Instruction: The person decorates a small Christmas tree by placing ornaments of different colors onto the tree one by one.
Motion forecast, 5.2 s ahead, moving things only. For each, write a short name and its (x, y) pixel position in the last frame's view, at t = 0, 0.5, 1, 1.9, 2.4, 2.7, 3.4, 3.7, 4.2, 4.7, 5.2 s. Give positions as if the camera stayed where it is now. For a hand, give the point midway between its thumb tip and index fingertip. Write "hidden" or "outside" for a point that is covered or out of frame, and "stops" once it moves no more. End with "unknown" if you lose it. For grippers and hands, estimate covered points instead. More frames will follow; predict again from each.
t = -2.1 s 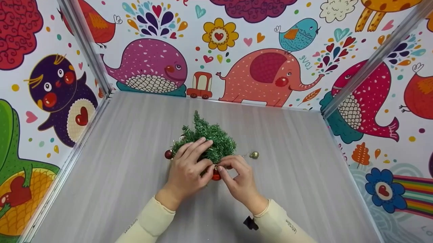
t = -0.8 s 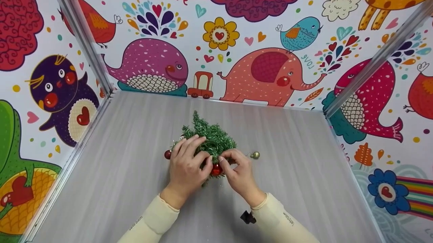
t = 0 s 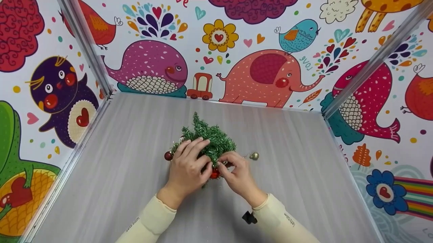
right hand: (217, 166) (217, 166) (217, 166) (223, 165) (232, 167) (236, 168) (260, 159) (259, 158) (256, 158) stops

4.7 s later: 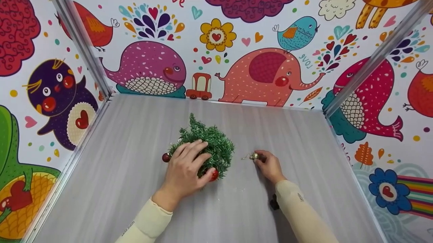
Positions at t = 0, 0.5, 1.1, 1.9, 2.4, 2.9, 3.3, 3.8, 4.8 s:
small green Christmas tree: (203, 148) (202, 149) (200, 150) (199, 153) (198, 154) stops
bright red ball ornament: (214, 175) (209, 177) (201, 179) (190, 181) (186, 182) (184, 181) stops
small gold ball ornament: (255, 156) (255, 156) (255, 156) (254, 157) (254, 157) (254, 157) (254, 157) (254, 158) (248, 160)
left hand: (211, 165) (206, 167) (198, 168) (187, 168) (184, 167) stops

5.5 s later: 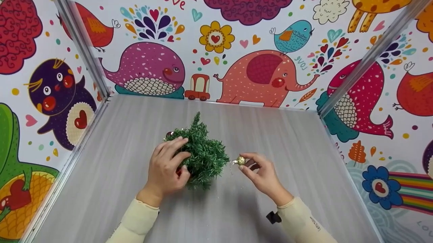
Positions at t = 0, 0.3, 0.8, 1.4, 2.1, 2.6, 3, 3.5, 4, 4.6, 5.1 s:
small gold ball ornament: (241, 161) (236, 163) (228, 167) (223, 170) (222, 171) (220, 181) (214, 187) hidden hidden hidden (205, 188)
left hand: (186, 163) (186, 163) (193, 164) (206, 175) (207, 174) (206, 180) (205, 185) (203, 185) (202, 187) (202, 187) (199, 185)
right hand: (240, 165) (235, 167) (227, 172) (222, 174) (221, 175) (219, 185) (213, 192) (210, 190) (207, 191) (206, 192) (210, 187)

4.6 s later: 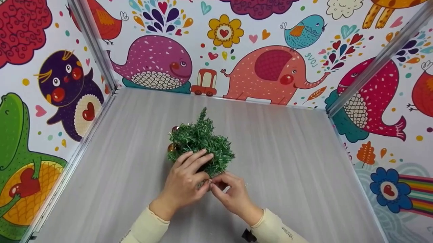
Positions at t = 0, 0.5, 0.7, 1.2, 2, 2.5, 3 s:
left hand: (206, 183) (203, 181) (203, 177) (202, 177) (204, 174) (203, 177) (203, 179)
right hand: (210, 187) (215, 183) stops

